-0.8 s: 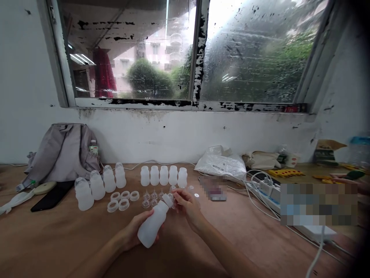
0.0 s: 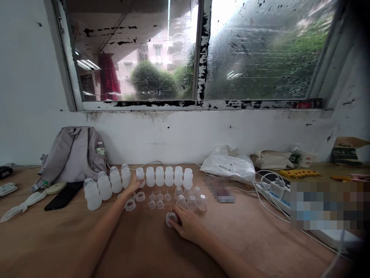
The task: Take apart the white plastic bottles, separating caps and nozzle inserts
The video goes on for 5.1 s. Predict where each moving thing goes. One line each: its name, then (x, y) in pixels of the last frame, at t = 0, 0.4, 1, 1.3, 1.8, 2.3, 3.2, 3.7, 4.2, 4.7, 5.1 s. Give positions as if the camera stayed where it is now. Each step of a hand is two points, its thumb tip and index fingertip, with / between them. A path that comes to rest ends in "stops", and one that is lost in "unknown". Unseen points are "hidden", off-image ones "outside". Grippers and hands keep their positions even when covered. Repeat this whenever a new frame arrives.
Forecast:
white plastic bottle: (126, 178) (126, 178) (126, 178) (126, 178) (126, 178) (126, 178) (126, 180) (130, 178) (150, 195) (161, 218) (163, 215)
white screw ring: (171, 220) (169, 215) (149, 219) (142, 215) (137, 207) stops
white screw ring: (125, 171) (125, 171) (125, 171) (125, 171) (125, 171) (125, 171) hidden hidden (149, 183) (160, 205) (162, 202)
clear nozzle insert: (172, 215) (170, 212) (151, 216) (163, 204) (167, 203) stops
clear dome cap: (125, 167) (125, 167) (125, 167) (125, 167) (125, 167) (125, 167) hidden hidden (148, 179) (159, 199) (162, 197)
right hand: (171, 220)/(171, 215) (173, 216)/(172, 213) (159, 219)/(153, 215) (165, 206)/(161, 201) (170, 203)/(168, 198) (168, 203)/(167, 197) (176, 201)/(174, 201) (192, 195)/(188, 195) (199, 196)/(194, 200) (198, 197)/(193, 201) (190, 197)/(184, 196)

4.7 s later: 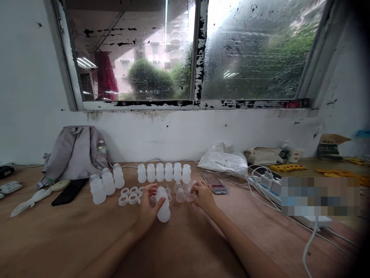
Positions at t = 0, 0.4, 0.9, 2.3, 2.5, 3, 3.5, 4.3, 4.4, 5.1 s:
white plastic bottle: (163, 208) (165, 206) (170, 214) (167, 234) (167, 231) (167, 210) (166, 229) (167, 222) (165, 219) (132, 175)
white screw ring: (162, 197) (163, 195) (175, 207) (179, 215) (177, 211) (170, 199) (174, 205) (176, 201) (180, 196) (171, 218)
clear nozzle insert: hidden hidden hidden (184, 209) (180, 206) (173, 195) (177, 199) (179, 194) (182, 190) (172, 213)
clear dome cap: (161, 192) (163, 189) (179, 203) (208, 181) (206, 184) hidden hidden hidden hidden (202, 185)
left hand: (163, 196)/(156, 186) (171, 208)/(165, 193) (178, 224)/(178, 205) (176, 222)/(183, 222) (175, 218)/(181, 217) (177, 214)/(171, 203) (170, 217)/(179, 219) (172, 218)/(177, 212) (169, 212)/(173, 204) (136, 177)/(130, 172)
right hand: (196, 190)/(191, 194) (189, 189)/(183, 188) (177, 199)/(178, 203) (205, 180)/(206, 177) (203, 183)/(204, 180) (178, 195)/(176, 194) (175, 200)/(175, 198) (181, 189)/(181, 193) (184, 186)/(182, 188) (172, 212)/(171, 211)

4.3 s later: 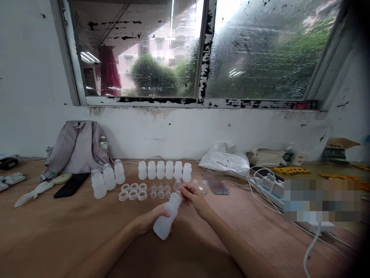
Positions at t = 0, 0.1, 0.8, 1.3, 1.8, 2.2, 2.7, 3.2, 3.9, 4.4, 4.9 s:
white plastic bottle: (166, 219) (165, 216) (133, 172) stops
white plastic bottle: (120, 174) (120, 174) (120, 174) (120, 174) (120, 174) (120, 174) (120, 174) (120, 174) (128, 164) (162, 209) (169, 220)
white screw ring: (176, 198) (180, 194) (170, 215) (169, 213) (160, 209) (150, 214) (120, 206) stops
white screw ring: (119, 167) (119, 167) (119, 167) (119, 167) (119, 167) (119, 167) (119, 167) (119, 167) (128, 156) (169, 195) (178, 205)
clear nozzle insert: (179, 192) (183, 188) (171, 211) (170, 209) (161, 207) (158, 208) (152, 201) stops
clear dome cap: (118, 162) (118, 162) (118, 162) (118, 162) (118, 162) (118, 162) (118, 162) (118, 162) (128, 152) (171, 189) (181, 197)
left hand: (171, 215)/(176, 210) (168, 209)/(172, 202) (136, 174)/(131, 168) (142, 177)/(135, 167) (162, 218)/(162, 202) (151, 220)/(150, 210) (120, 210)/(119, 206) (121, 192)/(119, 184) (132, 157)/(130, 151) (171, 196)/(172, 181) (180, 211)/(179, 210)
right hand: (181, 187)/(181, 191) (185, 185)/(182, 186) (171, 210)/(171, 208) (171, 211)/(171, 210) (167, 209)/(162, 206) (163, 212)/(159, 207) (154, 204)/(153, 197) (164, 203)/(161, 198) (175, 201)/(171, 199) (181, 191)/(176, 190) (181, 192)/(186, 202)

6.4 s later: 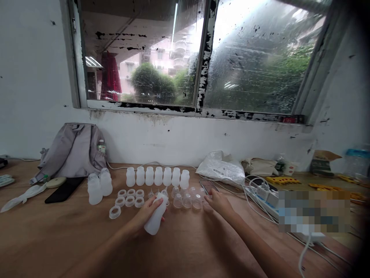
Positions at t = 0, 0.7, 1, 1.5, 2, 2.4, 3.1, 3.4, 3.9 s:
white plastic bottle: (156, 217) (165, 208) (163, 223) (161, 217) (166, 225) (140, 188) (120, 178) stops
white screw ring: (162, 199) (168, 198) (170, 203) (166, 197) (172, 204) (174, 195) (168, 216) (168, 219) (165, 220)
clear nozzle insert: (165, 192) (171, 194) (170, 193) (168, 191) (174, 198) (177, 191) (168, 210) (167, 213) (166, 214)
left hand: (162, 197)/(164, 200) (172, 211)/(167, 200) (173, 218)/(172, 216) (168, 209)/(169, 204) (171, 221)/(173, 210) (144, 188)/(140, 178) (123, 180)/(118, 171) (127, 178)/(118, 166) (156, 217)/(162, 207)
right hand: (207, 196)/(208, 196) (170, 195)/(173, 197) (167, 194)/(171, 201) (174, 186)/(172, 191) (173, 190)/(176, 197) (178, 187)/(176, 189) (166, 207)/(164, 210) (166, 210)/(164, 212) (164, 217)/(166, 213)

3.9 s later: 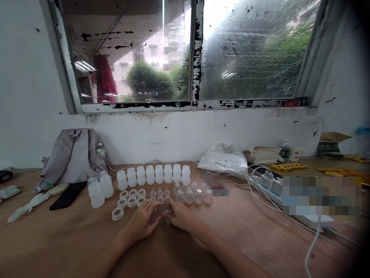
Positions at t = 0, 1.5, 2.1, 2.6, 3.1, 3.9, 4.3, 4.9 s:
white screw ring: (168, 217) (157, 222) (148, 212) (136, 210) (131, 211) (128, 212) stops
white screw ring with nozzle: (105, 178) (105, 178) (105, 178) (105, 178) (105, 178) (105, 178) (105, 178) (112, 169)
clear nozzle insert: (169, 212) (161, 218) (165, 213) (160, 209) stops
clear dome cap: (103, 174) (103, 174) (103, 174) (103, 174) (103, 174) (103, 174) (103, 174) (111, 164)
left hand: (158, 216)/(162, 205) (161, 230)/(162, 219) (151, 215)/(153, 210) (143, 214)/(139, 214) (137, 214)/(131, 216) (115, 185)/(113, 182) (105, 183)/(84, 181) (110, 172)/(102, 173)
right hand: (167, 215)/(169, 210) (166, 225)/(160, 219) (170, 216)/(162, 212) (167, 213)/(161, 210) (165, 214)/(157, 211) (164, 215)/(157, 207) stops

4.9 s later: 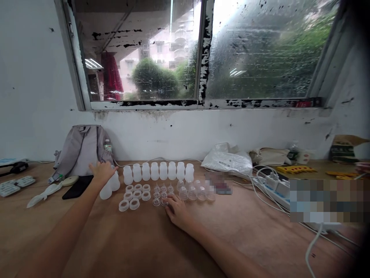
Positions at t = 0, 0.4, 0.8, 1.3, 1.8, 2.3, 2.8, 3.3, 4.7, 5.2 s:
white plastic bottle: (114, 181) (128, 167) (165, 204) (171, 208) (172, 209) (173, 209) (171, 210) (172, 212) (163, 214) (163, 214)
white screw ring with nozzle: (121, 163) (127, 157) (164, 189) (171, 196) stops
clear dome cap: (120, 159) (126, 152) (164, 183) (172, 190) (175, 192) (204, 154) (187, 203) hidden (185, 205) (185, 205)
left hand: (118, 167)/(110, 168) (129, 155)/(123, 151) (161, 182)/(160, 177) (173, 201)/(170, 191) (176, 203)/(176, 194) (179, 207)/(176, 196) (178, 206)/(177, 198) (183, 213)/(180, 195) (166, 203)/(176, 213) (166, 202)/(178, 210)
right hand: (168, 208)/(162, 201) (172, 198)/(169, 186) (172, 197)/(168, 190) (179, 192)/(173, 190) (176, 192)/(172, 187) (209, 154)/(200, 153) (186, 197)/(186, 196) (173, 190)/(175, 196) (178, 186)/(180, 191) (178, 187)/(178, 184)

